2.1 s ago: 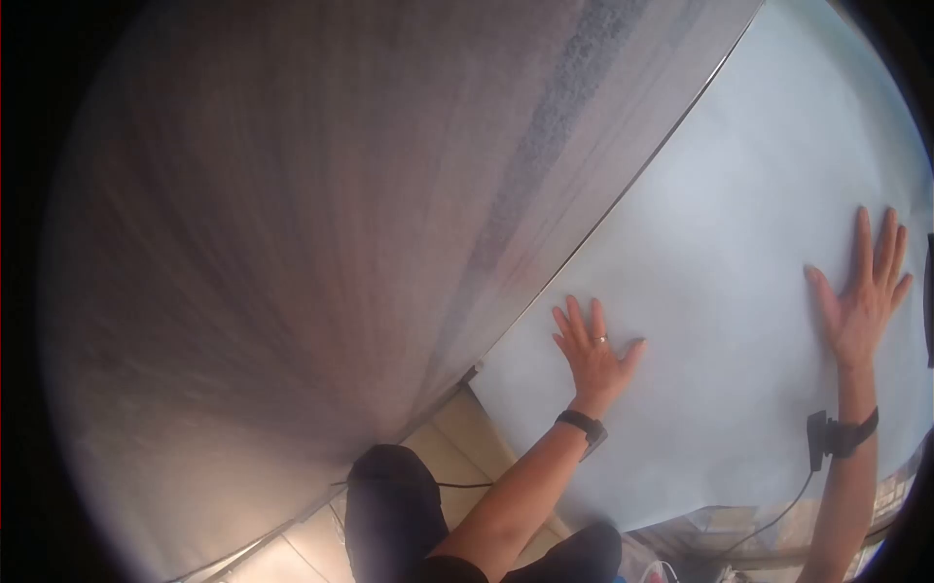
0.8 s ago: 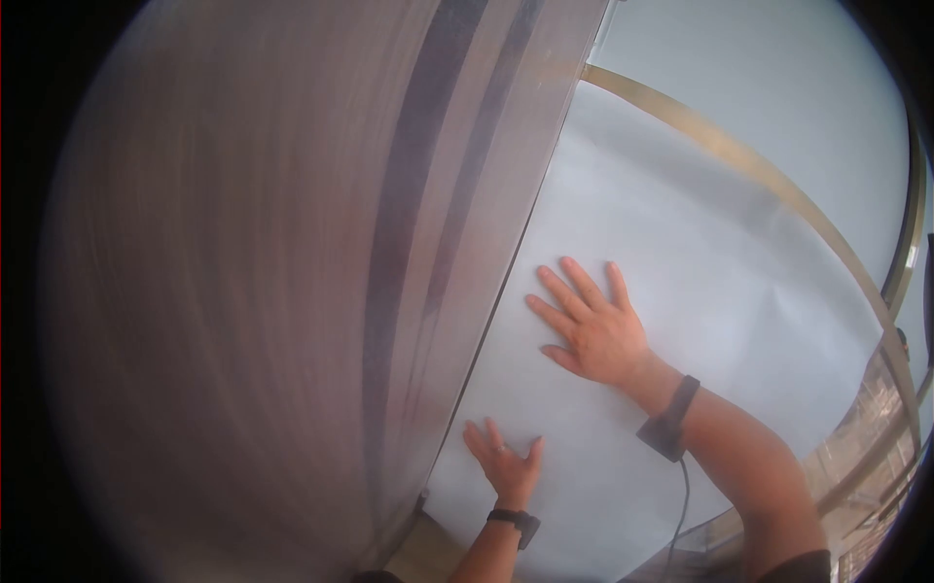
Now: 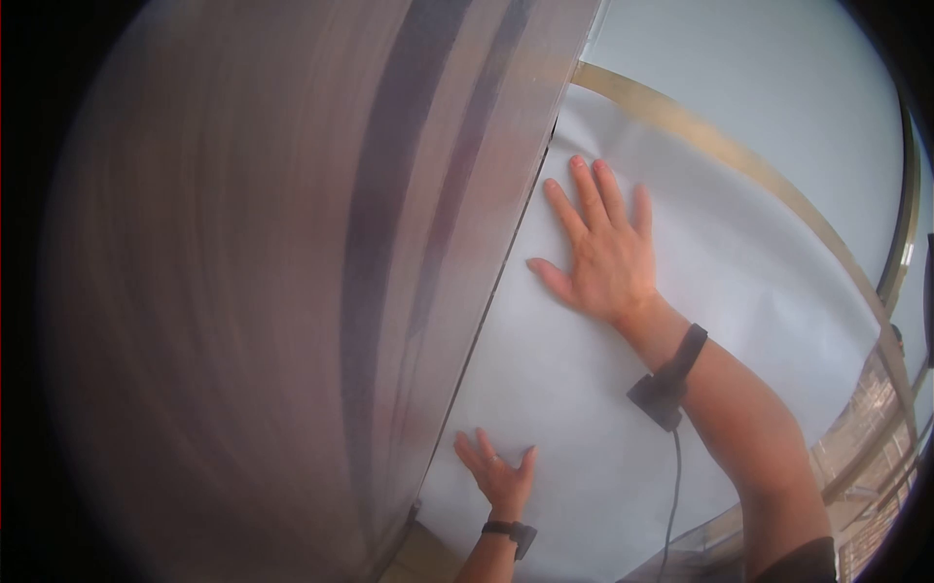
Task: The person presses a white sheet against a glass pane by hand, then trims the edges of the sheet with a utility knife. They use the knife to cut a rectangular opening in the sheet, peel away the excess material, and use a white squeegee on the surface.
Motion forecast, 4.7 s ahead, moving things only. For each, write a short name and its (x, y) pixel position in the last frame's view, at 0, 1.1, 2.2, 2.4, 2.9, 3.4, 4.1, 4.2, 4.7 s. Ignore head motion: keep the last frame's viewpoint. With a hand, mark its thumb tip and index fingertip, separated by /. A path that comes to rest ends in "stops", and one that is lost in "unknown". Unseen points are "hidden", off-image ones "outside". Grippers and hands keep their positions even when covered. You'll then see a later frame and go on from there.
large white sheet: (635, 335) (576, 385) (649, 376) (638, 376) (629, 379) (652, 373) (662, 378) (663, 383) (605, 381)
left hand: (536, 450)/(479, 430) (457, 461)/(419, 467) unknown
right hand: (544, 260)/(555, 185) (518, 267)/(548, 171) (541, 251)/(561, 175) (539, 250)/(561, 176) (627, 299)/(669, 216) (739, 347)/(795, 300) (795, 352)/(842, 344) (804, 344)/(848, 342) (777, 346)/(821, 333)

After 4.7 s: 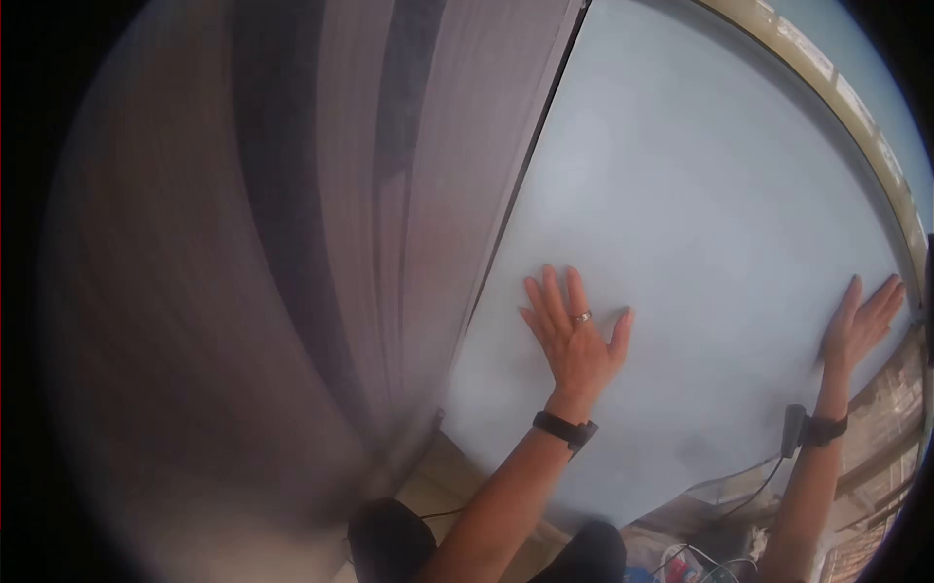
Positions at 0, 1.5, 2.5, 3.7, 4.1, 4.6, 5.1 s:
large white sheet: (686, 277) (615, 282) (744, 87) (819, 83) (818, 125) (874, 139) (772, 134)
left hand: (623, 313)/(569, 268) (463, 384)/(440, 395) (725, 2)/outside unknown

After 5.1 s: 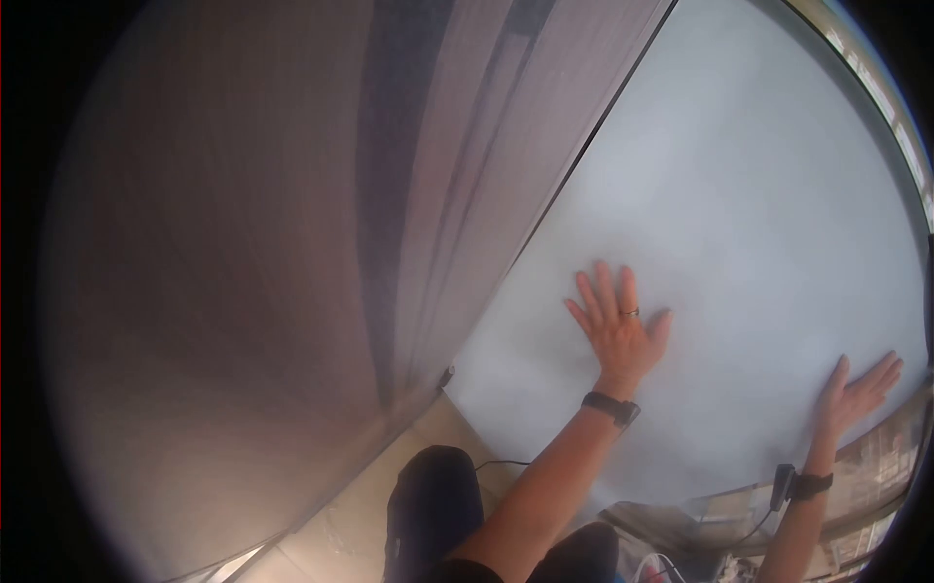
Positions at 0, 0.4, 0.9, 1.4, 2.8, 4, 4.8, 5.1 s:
large white sheet: (715, 284) (681, 295) (657, 313) (734, 315) (723, 297) (755, 361) (793, 394) (794, 387)
left hand: (665, 310)/(621, 266) (552, 345)/(510, 334) (501, 362)/(481, 363) (477, 368)/(478, 369) (564, 397)/(554, 378) (756, 134)/(720, 57) (891, 405)/(912, 391) (893, 411)/(914, 399)
right hand: (849, 353)/(894, 351) (848, 353)/(888, 349) (836, 354)/(882, 359) (824, 371)/(875, 374) (677, 457)/(714, 449) (661, 475)/(699, 464) (662, 493)/(700, 474) (659, 492)/(700, 473)

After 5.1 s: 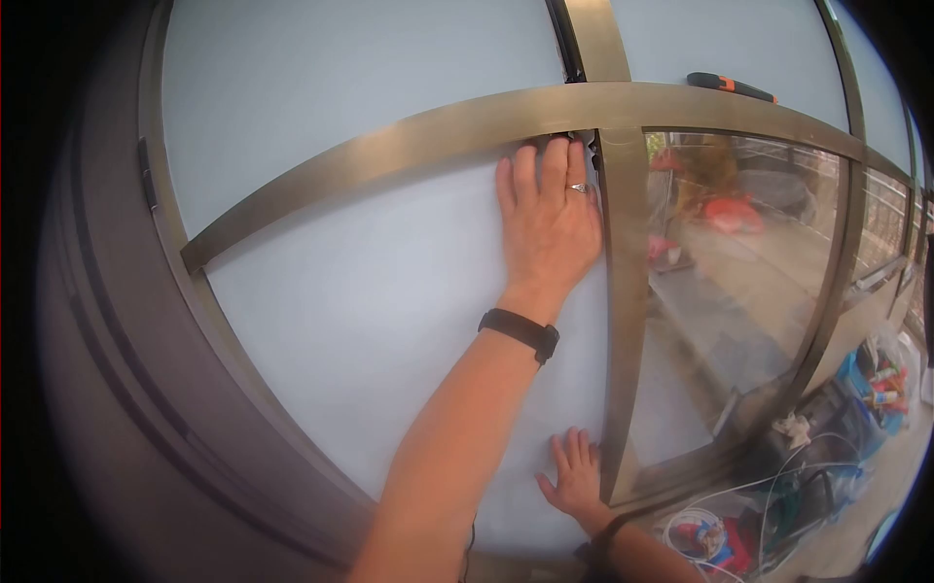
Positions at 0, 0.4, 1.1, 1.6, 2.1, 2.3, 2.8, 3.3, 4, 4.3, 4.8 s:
large white sheet: (430, 343) (424, 339) (412, 357) (442, 352) (466, 360) (476, 375) (510, 410) (499, 430) (471, 451) (520, 418) (499, 322)
left hand: (581, 195)/(575, 147) (575, 222)/(575, 172) (528, 437)/(539, 412) (343, 411)/(311, 403) (356, 436)/(328, 426) (383, 460)/(356, 452) (479, 536)/(464, 515) (433, 532)/(423, 538) (427, 550)/(427, 558) (454, 537)/(433, 530) (603, 465)/(607, 446)
right hand: (540, 478)/(557, 437) (542, 475)/(557, 437) (601, 466)/(609, 443) (637, 473)/(640, 457) (538, 466)/(541, 452) (546, 491)/(551, 480) (568, 547)/(598, 538) (588, 566)/(593, 564) (585, 562)/(587, 560) outside (640, 505)/(641, 501)

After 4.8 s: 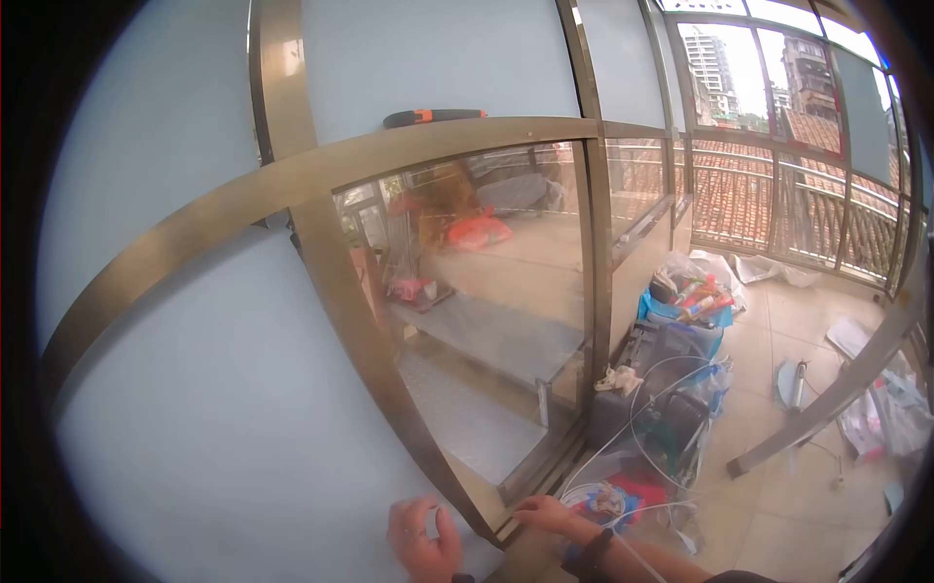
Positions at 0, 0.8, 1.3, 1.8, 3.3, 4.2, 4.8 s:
large white sheet: (233, 437) (233, 437) (233, 437) (340, 523) (346, 556) (349, 569) (352, 576)
black and orange utility knife: (433, 115) (438, 113) (390, 426) outside outside outside outside
left hand: (441, 514)/(428, 497) (447, 123)/(425, 103) (382, 441)/(379, 416) outside outside outside outside
right hand: (514, 519)/(513, 515) outside outside (495, 557)/(495, 546) (528, 578)/(527, 581) (506, 568)/(501, 551) (502, 570)/(485, 552)

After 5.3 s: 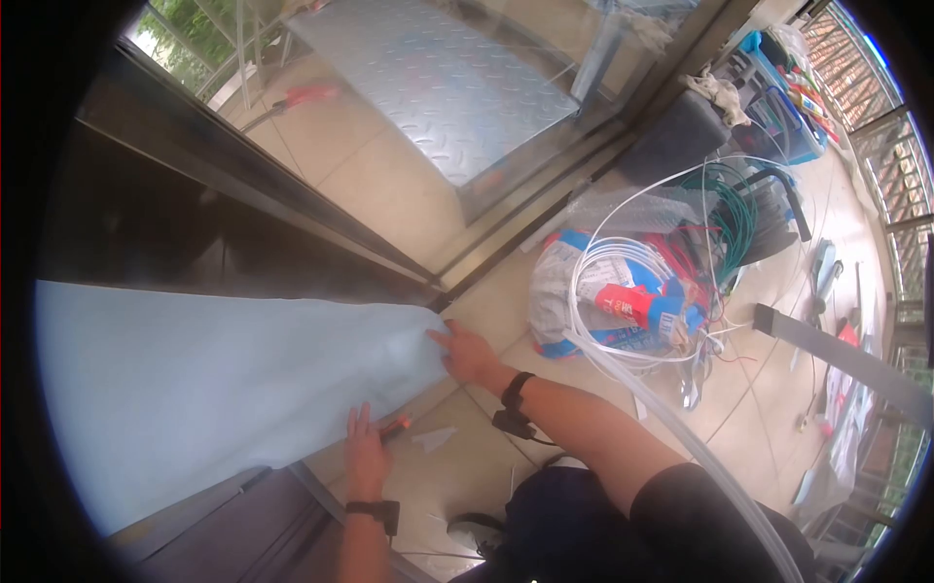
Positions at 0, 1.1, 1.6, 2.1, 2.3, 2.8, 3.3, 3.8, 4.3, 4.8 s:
large white sheet: (219, 386) (173, 366) (124, 455) (143, 463) (145, 469) (151, 465) (163, 473) (163, 462) (171, 453) (177, 437)
black and orange utility knife: (388, 430) (370, 399) (375, 439) (383, 500) stops
left hand: (375, 441)/(377, 430) (357, 410)/(359, 398) (361, 437)/(362, 429) (364, 480)/(343, 469) (301, 451)/(275, 451) (307, 437)/(280, 443) (323, 434)/(299, 424) (320, 430)/(298, 422) (327, 425)/(303, 415) (287, 450)/(273, 451)
right hand: (447, 359)/(427, 330) (449, 341)/(447, 325) (402, 380)/(378, 366) (388, 394)/(361, 371) (386, 396)/(359, 370) (362, 420)/(332, 401) (358, 428)/(331, 404) (358, 420)/(333, 395) stops

